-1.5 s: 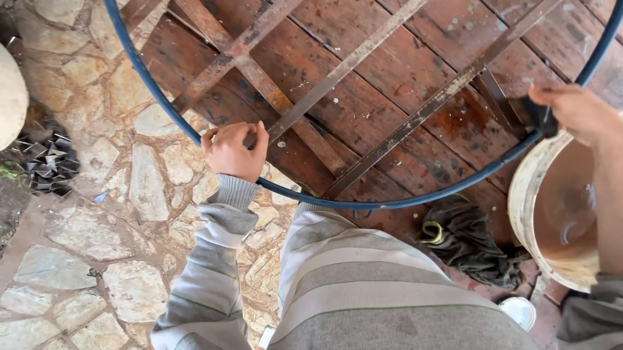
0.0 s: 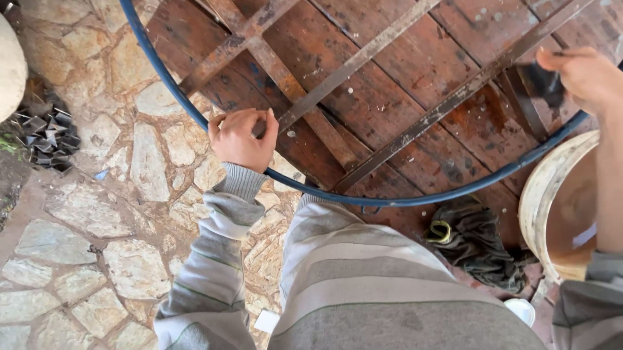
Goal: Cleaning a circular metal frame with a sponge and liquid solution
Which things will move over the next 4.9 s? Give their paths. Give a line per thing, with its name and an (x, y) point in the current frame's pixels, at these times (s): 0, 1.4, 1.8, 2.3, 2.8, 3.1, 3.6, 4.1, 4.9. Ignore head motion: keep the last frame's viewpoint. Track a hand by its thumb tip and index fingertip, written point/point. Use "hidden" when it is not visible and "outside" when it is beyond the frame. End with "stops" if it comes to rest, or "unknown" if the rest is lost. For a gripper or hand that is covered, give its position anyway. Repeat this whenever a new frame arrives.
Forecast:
black scrubbing brush: (543, 84) (552, 117) (555, 117) (550, 120) (548, 101) (544, 89) (550, 94) (546, 93) (546, 107)
right hand: (534, 54)/(548, 58) (542, 93)/(548, 108) (543, 88)/(546, 91) (539, 88)/(551, 110) (536, 69)/(555, 101) (534, 65)/(532, 66) (525, 52)/(528, 73) (543, 62)/(553, 81) (547, 78)/(543, 85)

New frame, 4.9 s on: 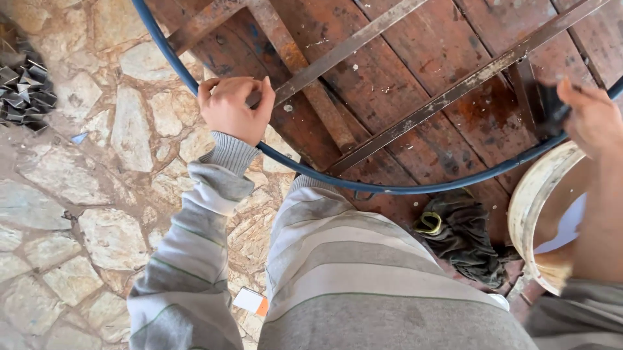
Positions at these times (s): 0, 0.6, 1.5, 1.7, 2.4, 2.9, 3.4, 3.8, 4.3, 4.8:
black scrubbing brush: (552, 107) (559, 118) (563, 117) (569, 118) (571, 109) (553, 85) (551, 79) (561, 86) (619, 192) (615, 223)
left hand: (263, 78)/(261, 97) (265, 78)/(263, 97) (267, 77)/(264, 101) (265, 78)/(262, 100) (265, 76)/(264, 96) (265, 77)/(263, 98) (265, 77)/(264, 96) (263, 77)/(261, 98) (262, 75)/(260, 88) (387, 119)/(387, 108)
right hand: (559, 77)/(552, 84) (561, 98)/(559, 98) (559, 85)/(573, 104) (568, 88)/(567, 99) (574, 77)/(564, 85) (550, 54)/(559, 73) (545, 48)/(539, 63) (573, 58)/(572, 60) outside/(617, 199) outside

